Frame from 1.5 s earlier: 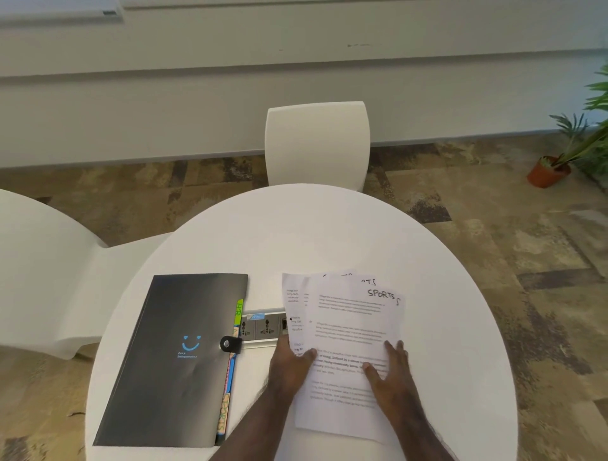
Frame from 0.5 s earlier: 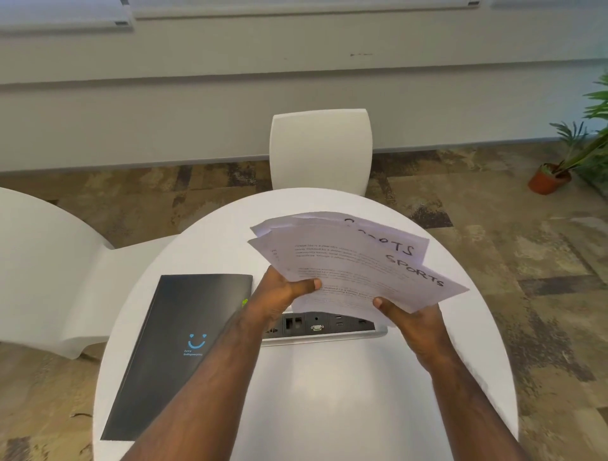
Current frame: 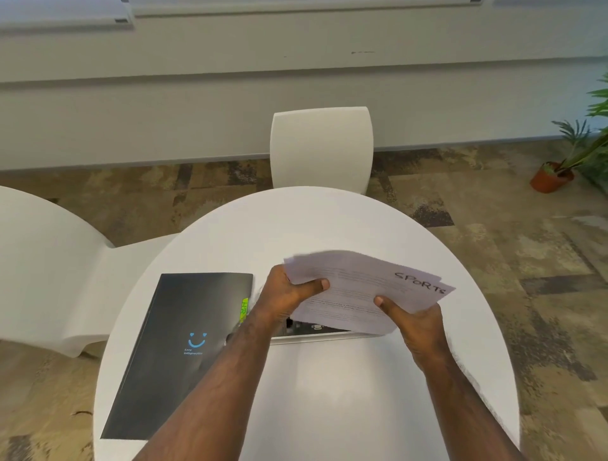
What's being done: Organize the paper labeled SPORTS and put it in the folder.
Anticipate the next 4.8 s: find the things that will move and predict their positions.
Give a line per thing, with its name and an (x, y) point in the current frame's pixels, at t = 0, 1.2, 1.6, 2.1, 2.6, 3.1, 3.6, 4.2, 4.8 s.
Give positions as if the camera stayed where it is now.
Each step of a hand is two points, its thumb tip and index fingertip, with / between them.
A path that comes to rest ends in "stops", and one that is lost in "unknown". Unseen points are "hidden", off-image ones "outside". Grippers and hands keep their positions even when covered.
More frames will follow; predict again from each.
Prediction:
stack of white papers labeled SPORTS: (353, 293) (344, 299) (361, 295) (367, 320) (365, 323) (341, 321) (344, 320) stops
dark expanding folder with blue smiley face: (182, 350) (182, 350) (182, 350) (182, 350) (175, 343) (158, 334) (163, 325) (168, 328) (169, 321)
left hand: (327, 284)/(323, 267) (320, 292)/(317, 283) (230, 291)/(231, 271) (231, 378)/(208, 350) (192, 360)/(199, 355) (172, 366)/(160, 330) (193, 349)/(158, 321) (182, 361)/(178, 344) (185, 375)/(183, 330)
right hand: (376, 299)/(392, 277) (363, 311)/(370, 297) (383, 300)/(390, 286) (388, 323)/(393, 303) (386, 326)/(390, 306) (362, 322)/(365, 301) stops

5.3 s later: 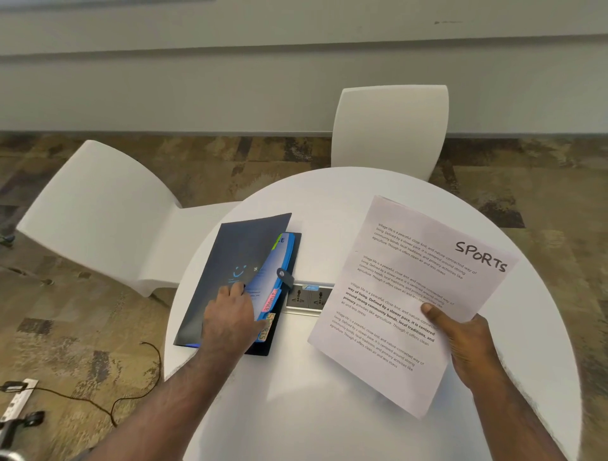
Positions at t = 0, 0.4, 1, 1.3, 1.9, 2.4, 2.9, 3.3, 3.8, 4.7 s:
stack of white papers labeled SPORTS: (404, 304) (394, 303) (382, 303) (380, 303) (314, 304) (315, 294) (295, 272) (270, 284) hidden hidden
dark expanding folder with blue smiley face: (234, 280) (231, 278) (230, 287) (228, 286) (219, 275) (212, 273) (207, 269) (213, 267) (229, 279) (279, 299)
left hand: (265, 317)/(242, 294) (248, 321)/(238, 291) (247, 348)/(248, 307) (248, 341)/(245, 308) (217, 317)/(224, 314) (212, 313)/(222, 308) (209, 308)/(220, 312) (215, 311)/(226, 314) (233, 327)/(241, 327) (321, 366)/(319, 326)
right hand: (426, 309)/(431, 293) (416, 305)/(422, 288) (402, 304)/(408, 289) (400, 304)/(406, 288) (336, 298)/(337, 286) (342, 284)/(343, 275) (319, 260)/(324, 251) (288, 268)/(294, 260) (285, 284)/(288, 286) (360, 306)/(354, 298)

